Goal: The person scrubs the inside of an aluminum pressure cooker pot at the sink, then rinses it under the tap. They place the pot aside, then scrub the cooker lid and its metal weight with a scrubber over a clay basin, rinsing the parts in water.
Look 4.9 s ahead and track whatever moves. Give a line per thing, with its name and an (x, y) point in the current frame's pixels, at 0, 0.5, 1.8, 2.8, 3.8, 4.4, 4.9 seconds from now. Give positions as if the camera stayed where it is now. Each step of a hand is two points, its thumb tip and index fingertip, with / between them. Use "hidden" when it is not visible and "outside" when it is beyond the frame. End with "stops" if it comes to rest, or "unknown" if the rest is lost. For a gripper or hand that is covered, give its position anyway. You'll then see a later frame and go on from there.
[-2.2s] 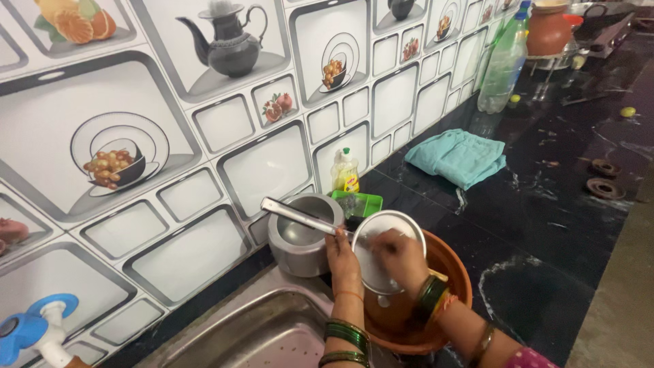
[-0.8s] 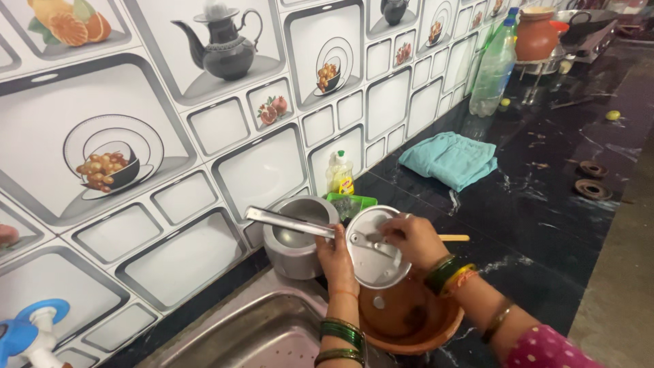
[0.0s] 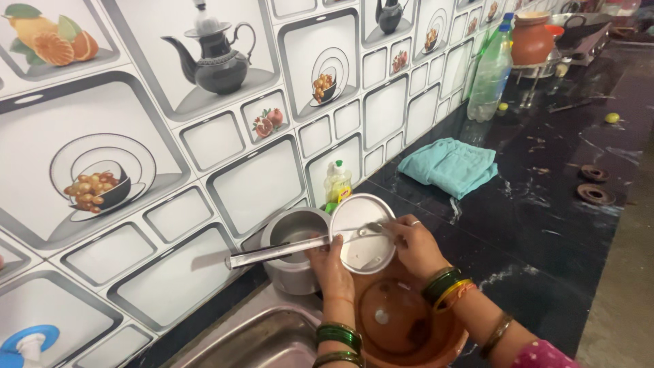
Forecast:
aluminum pressure cooker lid with long handle: (358, 235) (356, 234) (363, 235) (365, 236) (364, 232) (363, 236) (372, 248)
yellow-handled toothbrush: (393, 231) (393, 234) (414, 238) (415, 235) (389, 239) (385, 236) (396, 214)
left hand: (340, 239)/(316, 231) (340, 233)/(320, 225) (346, 232)/(330, 223) (354, 243)/(333, 223) (332, 227)/(330, 220) (336, 224)/(330, 217) (362, 235)/(334, 208)
right hand: (395, 237)/(382, 225) (385, 237)/(370, 227) (398, 240)/(395, 234) (396, 232)/(394, 226) (376, 247)/(370, 239) (372, 240)/(369, 235) (377, 222)/(369, 217)

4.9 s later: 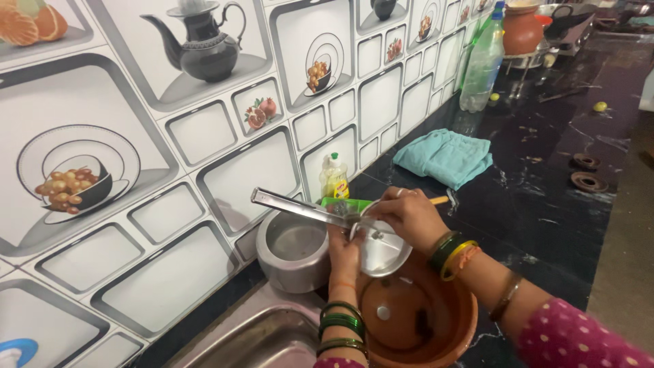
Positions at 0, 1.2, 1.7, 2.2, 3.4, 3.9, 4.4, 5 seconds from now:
aluminum pressure cooker lid with long handle: (375, 243) (377, 247) (376, 247) (377, 246) (380, 242) (379, 242) (374, 243) (380, 230)
yellow-handled toothbrush: (401, 209) (316, 164) (300, 162) (319, 170) (381, 187) (377, 189) (418, 201) (432, 214)
left hand: (364, 230)/(334, 204) (366, 234)/(344, 212) (368, 233)/(344, 209) (368, 233)/(346, 211) (367, 234)/(349, 211) (367, 236)/(351, 213) (364, 235)/(355, 218) (365, 216)/(352, 205)
right hand: (381, 217)/(373, 213) (294, 184)/(288, 189) (280, 179)/(276, 186) (307, 189)/(302, 194) (366, 207)/(362, 212) (362, 212)/(359, 217) (412, 202)/(407, 199) (422, 207)/(418, 197)

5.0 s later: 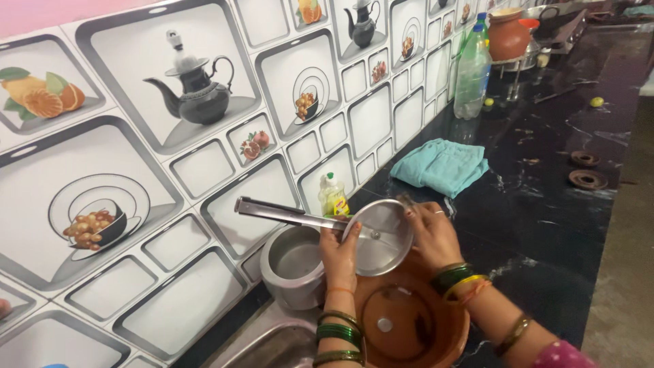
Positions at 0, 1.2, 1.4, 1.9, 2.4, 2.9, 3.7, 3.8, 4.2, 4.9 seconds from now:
aluminum pressure cooker lid with long handle: (374, 237) (368, 238) (366, 243) (354, 237) (354, 240) (351, 239) (352, 238) (350, 239) (352, 239) (347, 236)
yellow-handled toothbrush: (421, 218) (391, 222) (377, 240) (405, 253) (403, 248) (404, 237) (397, 235) (406, 233) (411, 233) (396, 233)
left hand: (359, 225)/(346, 216) (354, 228)/(338, 217) (350, 230)/(338, 223) (314, 215)/(314, 217) (307, 207)/(319, 210) (319, 222)/(322, 217) (329, 224)/(331, 216) (327, 226)/(327, 216) (329, 225)/(321, 216) (322, 234)/(318, 219)
right hand: (410, 213)/(408, 203) (388, 230)/(373, 210) (375, 244)/(359, 228) (386, 224)/(379, 230) (388, 249)/(379, 234) (404, 240)/(388, 224) (387, 244)/(367, 235) (391, 245)/(374, 234) (396, 242)/(381, 233) (394, 235)/(382, 226)

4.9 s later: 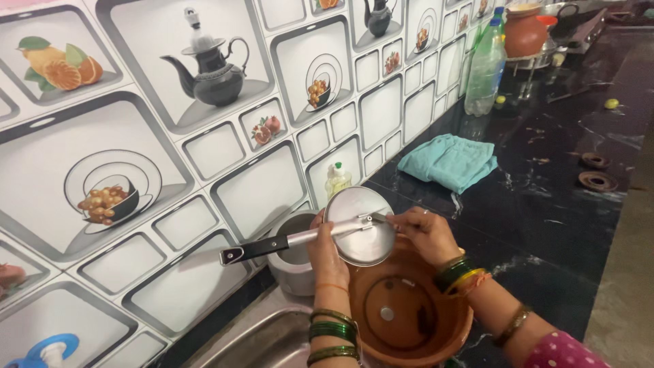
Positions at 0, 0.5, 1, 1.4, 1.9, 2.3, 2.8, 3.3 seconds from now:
aluminum pressure cooker lid with long handle: (356, 227) (356, 237) (363, 243) (361, 239) (362, 241) (361, 241) (360, 237) (370, 245)
yellow-handled toothbrush: (405, 226) (391, 245) (393, 239) (396, 249) (392, 238) (400, 234) (397, 248) (417, 223)
left hand: (330, 223)/(327, 209) (332, 235)/(331, 225) (343, 238)/(342, 227) (341, 241)/(336, 228) (342, 241)/(338, 230) (340, 242)/(335, 231) (345, 239)/(336, 226) (359, 241)/(347, 226)
right hand: (403, 228)/(391, 219) (393, 243)/(382, 227) (389, 243)/(387, 227) (392, 255)/(392, 239) (385, 244)/(385, 226) (395, 243)/(391, 227) (396, 248)/(393, 233) (392, 219)/(383, 207)

